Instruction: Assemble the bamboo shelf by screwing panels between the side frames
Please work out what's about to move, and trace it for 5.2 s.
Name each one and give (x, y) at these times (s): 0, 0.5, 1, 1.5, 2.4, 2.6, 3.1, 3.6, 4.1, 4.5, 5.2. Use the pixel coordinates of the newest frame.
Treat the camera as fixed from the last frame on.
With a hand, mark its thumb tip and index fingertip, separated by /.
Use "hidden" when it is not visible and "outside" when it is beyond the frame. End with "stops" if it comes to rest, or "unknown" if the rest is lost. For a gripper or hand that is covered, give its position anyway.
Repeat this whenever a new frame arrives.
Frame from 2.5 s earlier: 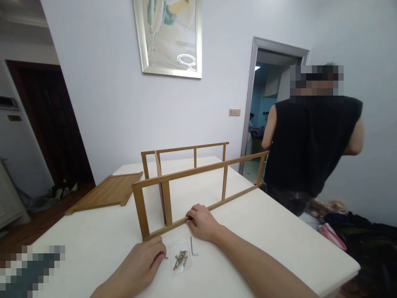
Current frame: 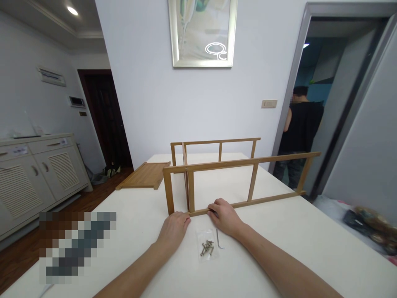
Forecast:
left hand: (188, 217)/(190, 220) (187, 217)/(186, 223) (188, 216)/(186, 221) (187, 216)/(187, 221) (186, 215)/(187, 212) (186, 215)/(187, 213) (189, 215)/(186, 219) (188, 215)/(188, 219) (188, 215)/(193, 214) (188, 215)/(187, 218) (185, 215)/(191, 210)

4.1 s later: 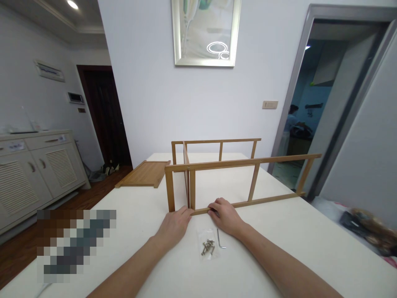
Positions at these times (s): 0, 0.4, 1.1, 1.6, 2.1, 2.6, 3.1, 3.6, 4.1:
left hand: (189, 214)/(193, 213) (188, 215)/(187, 217) (185, 214)/(192, 210) (186, 216)/(188, 219) (182, 214)/(187, 213) (184, 217)/(189, 217) (181, 219)/(188, 219) (181, 220)/(190, 218) (182, 216)/(186, 214)

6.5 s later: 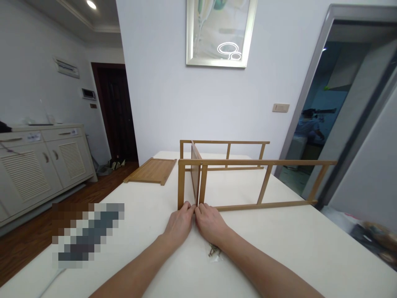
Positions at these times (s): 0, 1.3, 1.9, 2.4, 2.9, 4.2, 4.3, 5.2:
left hand: (191, 211)/(195, 211) (189, 213)/(194, 215) (191, 212)/(196, 209) (190, 211)/(196, 208) (190, 212)/(196, 210) (191, 211)/(196, 203) stops

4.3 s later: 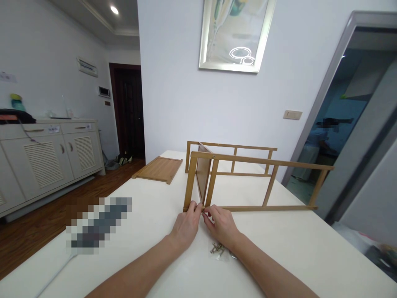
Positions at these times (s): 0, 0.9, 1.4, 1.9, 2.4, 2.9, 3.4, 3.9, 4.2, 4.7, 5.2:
silver hex key: hidden hidden (230, 249) (230, 249) (230, 249) (230, 249) (230, 249) (230, 249) (230, 249) (231, 238) (222, 216)
small metal screw: (203, 214) (201, 212) (200, 212) (187, 214) (191, 213) stops
left hand: (197, 212)/(201, 204) (194, 211)/(201, 204) (195, 212)/(200, 207) (181, 211)/(188, 209) (189, 212)/(187, 216) (188, 213)/(186, 218) (188, 212)/(186, 218) (189, 213)/(189, 218) (208, 221)/(210, 221) (231, 253)/(233, 259) (227, 220)/(231, 224)
right hand: (206, 214)/(205, 212) (206, 214)/(203, 213) (208, 209)/(212, 211) (222, 209)/(222, 212) (222, 210)/(222, 214) (223, 211)/(223, 214) (223, 211)/(222, 214) (226, 210)/(226, 215) (227, 210)/(227, 214) (226, 210)/(226, 214) (224, 210)/(224, 215)

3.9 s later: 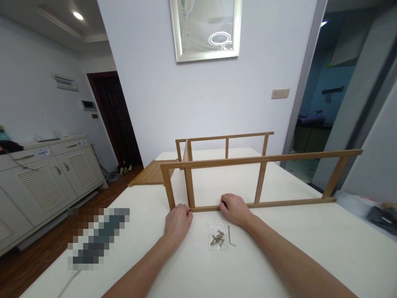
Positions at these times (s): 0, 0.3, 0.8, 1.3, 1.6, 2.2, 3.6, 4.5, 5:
silver hex key: (230, 238) (230, 238) (230, 227) (216, 208) (206, 196) (176, 170) (182, 173) (183, 172) (176, 184)
left hand: (187, 210)/(187, 215) (203, 215)/(206, 215) (230, 241)/(233, 246) (219, 211)/(224, 214) (201, 190)/(204, 195) (172, 170)/(173, 169) (184, 171)/(183, 168) (182, 173)/(185, 170) (184, 176)/(189, 175)
right hand: (222, 201)/(223, 206) (224, 200)/(224, 204) (222, 201)/(223, 205) (220, 201)/(221, 206) (219, 200)/(220, 205) (221, 199)/(222, 206) (221, 199)/(223, 206) (201, 174)/(192, 162) (190, 171)/(183, 165)

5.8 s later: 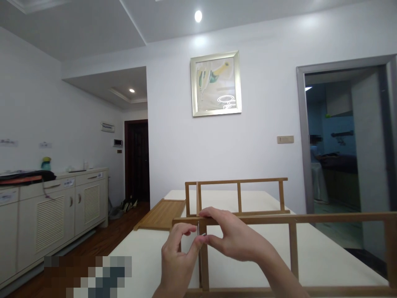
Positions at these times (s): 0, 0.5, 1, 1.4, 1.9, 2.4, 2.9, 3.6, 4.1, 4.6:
silver hex key: (202, 235) (202, 233) (201, 236) (200, 236) (199, 234) (198, 234) (195, 234) (200, 229) stops
left hand: (200, 234)/(196, 229) (201, 232)/(194, 216) (203, 236)/(193, 229) (200, 236)/(201, 242) (197, 237)/(201, 239) (194, 241)/(200, 238) (190, 231)/(196, 243) (202, 226)/(205, 243) (202, 231)/(205, 242) (199, 232)/(207, 243)
right hand: (204, 237)/(199, 217) (204, 230)/(200, 228) (203, 231)/(201, 236) (205, 235)/(204, 229) (201, 239)/(194, 221) (200, 231)/(199, 235) (201, 231)/(199, 230) (201, 229)/(199, 233) (204, 233)/(199, 226) (204, 231)/(199, 229)

